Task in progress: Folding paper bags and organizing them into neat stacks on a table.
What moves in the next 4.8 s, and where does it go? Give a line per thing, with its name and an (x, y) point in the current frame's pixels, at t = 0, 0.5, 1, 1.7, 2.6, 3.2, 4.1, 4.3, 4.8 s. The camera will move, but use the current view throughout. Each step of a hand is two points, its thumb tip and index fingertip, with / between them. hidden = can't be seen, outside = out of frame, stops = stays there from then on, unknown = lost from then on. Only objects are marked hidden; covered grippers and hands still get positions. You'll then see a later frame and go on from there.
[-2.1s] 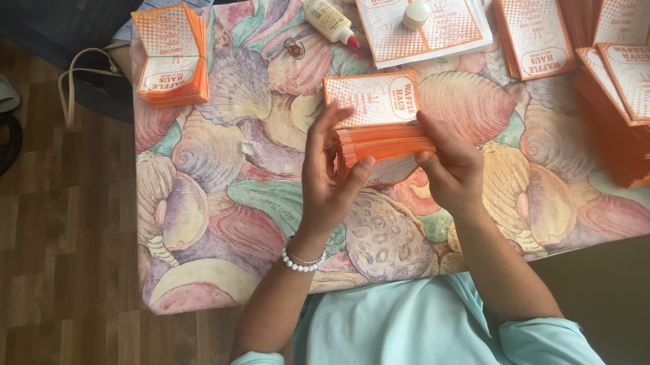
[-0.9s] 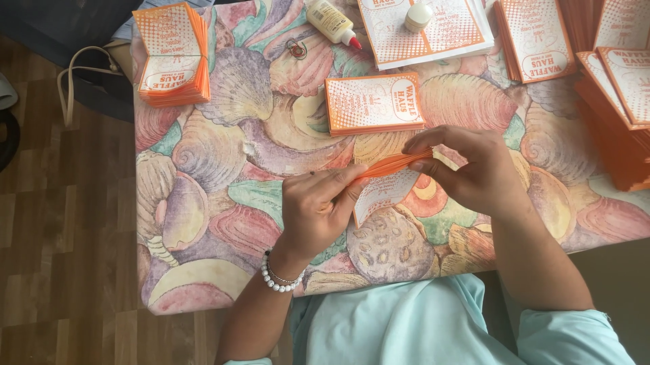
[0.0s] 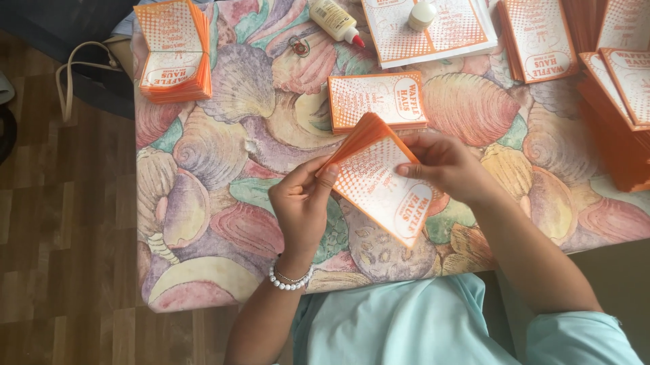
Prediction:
stack of orange and white paper bags: (381, 180) (394, 183) (388, 184) (389, 183) (384, 181) (385, 180) (385, 179) (390, 179) (384, 180)
left hand: (332, 166)/(332, 156) (374, 233)/(378, 132) (363, 217)/(372, 133) (365, 226)/(380, 135) (367, 219)/(372, 135) (368, 224)/(369, 143) (371, 200)/(365, 158) stops
right hand: (394, 178)/(385, 150) (387, 169)/(378, 148) (408, 225)/(375, 145) (413, 212)/(381, 155) (381, 178)/(377, 146) (376, 193)/(375, 155) (401, 195)/(397, 154) (417, 201)/(413, 157) (386, 205)/(391, 155)

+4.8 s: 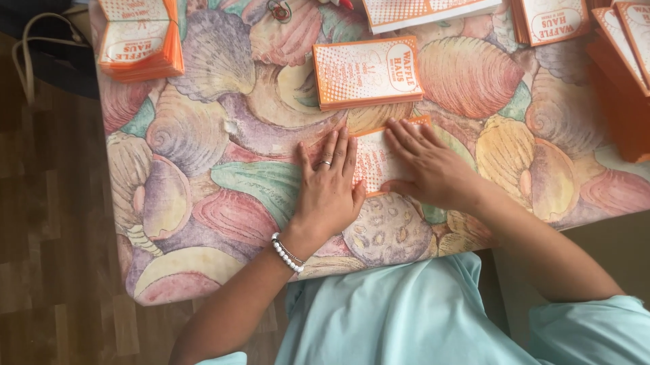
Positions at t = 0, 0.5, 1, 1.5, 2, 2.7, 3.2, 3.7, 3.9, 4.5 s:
stack of orange and white paper bags: (378, 159) (389, 158) (387, 158) (387, 158) (397, 188) (394, 191) (372, 100) (386, 101) (394, 100) (407, 102)
stack of orange and white paper bags: (368, 71) (368, 71) (372, 76) (400, 55) (404, 152) (403, 151) (367, 67) (385, 75) (393, 75) (404, 77)
left hand: (363, 182)/(356, 138) (363, 181)/(359, 140) (365, 182)/(356, 142) (364, 181)/(353, 143) (363, 184)/(342, 136) (359, 194)/(329, 151) (340, 155)/(300, 86) (380, 113)/(354, 87) (382, 119)/(356, 101) (396, 118)/(369, 109)
right hand: (380, 185)/(385, 131) (407, 143)/(394, 111) (356, 88)/(346, 46) (395, 59)/(398, 24) (388, 160)/(371, 128) (383, 158)/(365, 126) (380, 100)/(402, 76) (397, 115)/(423, 20) (466, 103)/(471, 13) (515, 96)/(468, 2)

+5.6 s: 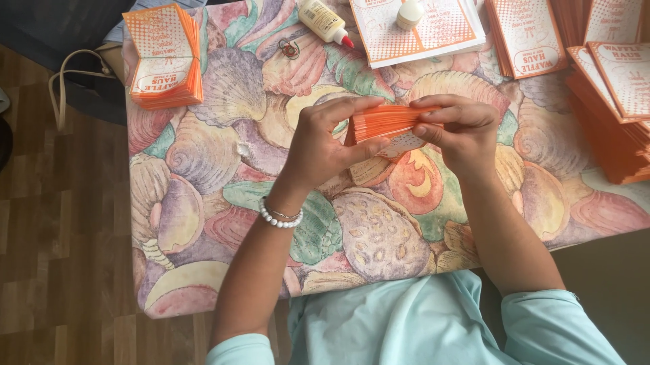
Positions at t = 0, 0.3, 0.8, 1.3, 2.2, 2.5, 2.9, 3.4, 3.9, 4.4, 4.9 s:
stack of orange and white paper bags: (388, 132) (386, 130) (384, 130) (379, 132) (369, 144) (359, 140) (359, 139) (356, 139) (352, 136) (353, 138) (360, 138)
stack of orange and white paper bags: (387, 118) (385, 118) (384, 120) (381, 122) (369, 140) (359, 138) (359, 137) (356, 137) (352, 134) (353, 136) (360, 137)
left hand: (387, 147)/(383, 98) (378, 130)/(382, 108) (380, 122)/(386, 111) (363, 110)/(363, 101) (340, 180)/(345, 97) (341, 178)/(341, 95) (340, 176)/(341, 88) (340, 177)/(339, 92) (358, 188)/(344, 94) (342, 150)/(339, 118) (342, 152)/(338, 128)
right hand: (408, 132)/(420, 116) (407, 124)/(419, 105) (389, 122)/(394, 105) (408, 137)/(414, 61) (357, 127)/(352, 117) (372, 187)/(346, 97) (385, 175)/(346, 100) (345, 128)/(342, 100) (342, 141)/(343, 109) (349, 138)/(342, 107) (377, 165)/(367, 137)

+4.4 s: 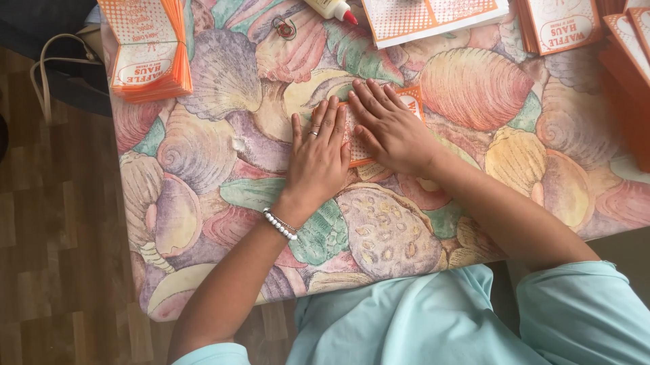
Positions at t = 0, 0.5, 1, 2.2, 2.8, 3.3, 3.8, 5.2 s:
stack of orange and white paper bags: (361, 130) (368, 129) (368, 130) (375, 129) (383, 126) (382, 126) (384, 128) (413, 86)
stack of orange and white paper bags: (361, 128) (368, 128) (368, 129) (375, 127) (383, 125) (382, 125) (384, 127) (413, 73)
thin rubber band: hidden hidden hidden (286, 30) (288, 13) (378, 14) (433, 73) hidden
left hand: (349, 143)/(345, 107) (349, 145)/(344, 117) (364, 168)/(346, 130) (359, 169)/(357, 126) (362, 175)/(356, 122) (360, 177)/(358, 94) (361, 178)/(358, 94) (413, 91)/(385, 72)
right hand: (356, 130)/(348, 95) (387, 159)/(376, 127) (392, 162)/(376, 122) (290, 15)/(289, 25) outside/(293, 0) (379, 1)/outside (440, 54)/(437, 41) (435, 95)/(437, 50)

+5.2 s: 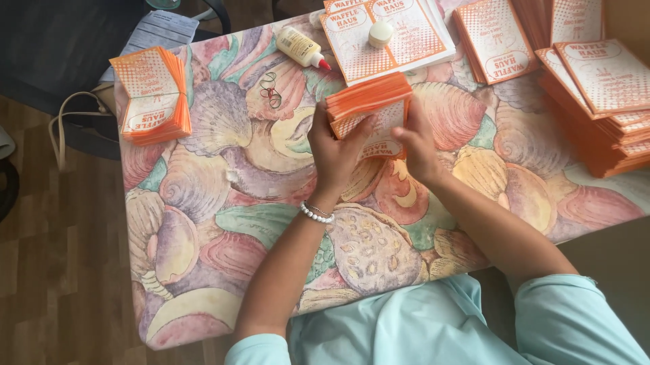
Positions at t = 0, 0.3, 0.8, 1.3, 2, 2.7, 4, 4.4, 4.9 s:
stack of orange and white paper bags: (372, 117) (385, 120) (388, 127) (389, 129) (394, 131) (387, 133) stops
stack of orange and white paper bags: (371, 106) (385, 112) (388, 119) (389, 121) (394, 123) (388, 125) stops
thin rubber band: hidden hidden hidden hidden hidden hidden hidden (455, 98) (400, 105)
left hand: (371, 121)/(347, 107) (385, 129)/(366, 117) (378, 123)/(357, 86) (373, 105)/(378, 110) (358, 109)/(372, 117) (389, 135)/(386, 100) (375, 120)/(373, 108) stops
right hand: (390, 122)/(388, 87) (441, 107)/(407, 77) (422, 119)/(410, 102) (439, 107)/(416, 99) (420, 113)/(424, 79) (411, 123)/(419, 111) (479, 90)/(475, 75) (462, 117)/(472, 97) (396, 135)/(399, 101)

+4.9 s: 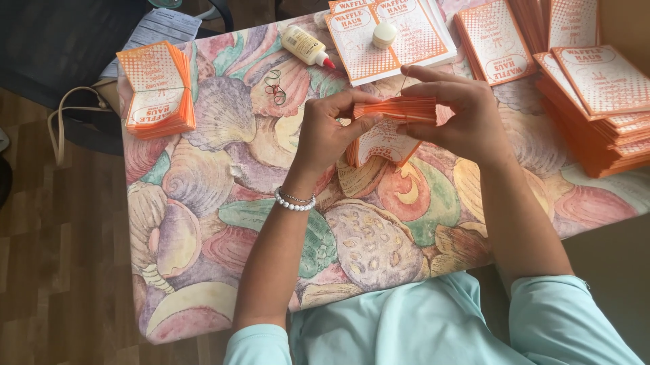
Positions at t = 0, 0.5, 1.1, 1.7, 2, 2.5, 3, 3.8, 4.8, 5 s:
stack of orange and white paper bags: (389, 128) (398, 133) (389, 129) (393, 129) (397, 130) (406, 141) (388, 118) (390, 115) (372, 109) (372, 103)
stack of orange and white paper bags: (391, 120) (403, 125) (390, 119) (396, 119) (399, 120) (408, 136) (391, 108) (391, 105) (373, 99) (372, 94)
thin rubber band: (404, 99) (402, 79) (374, 85) (381, 80) (387, 85) (385, 103) (384, 119) (386, 115) (370, 117) (372, 114)
left hand: (382, 116)/(380, 102) (419, 115)/(409, 90) (363, 154)/(323, 139) (374, 129)/(347, 131) (376, 133)/(346, 138) (380, 143)/(356, 154) (379, 139)/(340, 136) (364, 133)/(337, 101) (352, 125)/(346, 113) (364, 125)/(354, 112)
right hand: (399, 128)/(403, 95) (399, 116)/(404, 82) (401, 120)/(393, 91) (403, 122)/(406, 68) (404, 137)/(420, 51) (411, 102)/(398, 77) (400, 134)/(400, 105) (407, 129)/(408, 114) (391, 129)/(392, 117) (383, 138)/(392, 124)

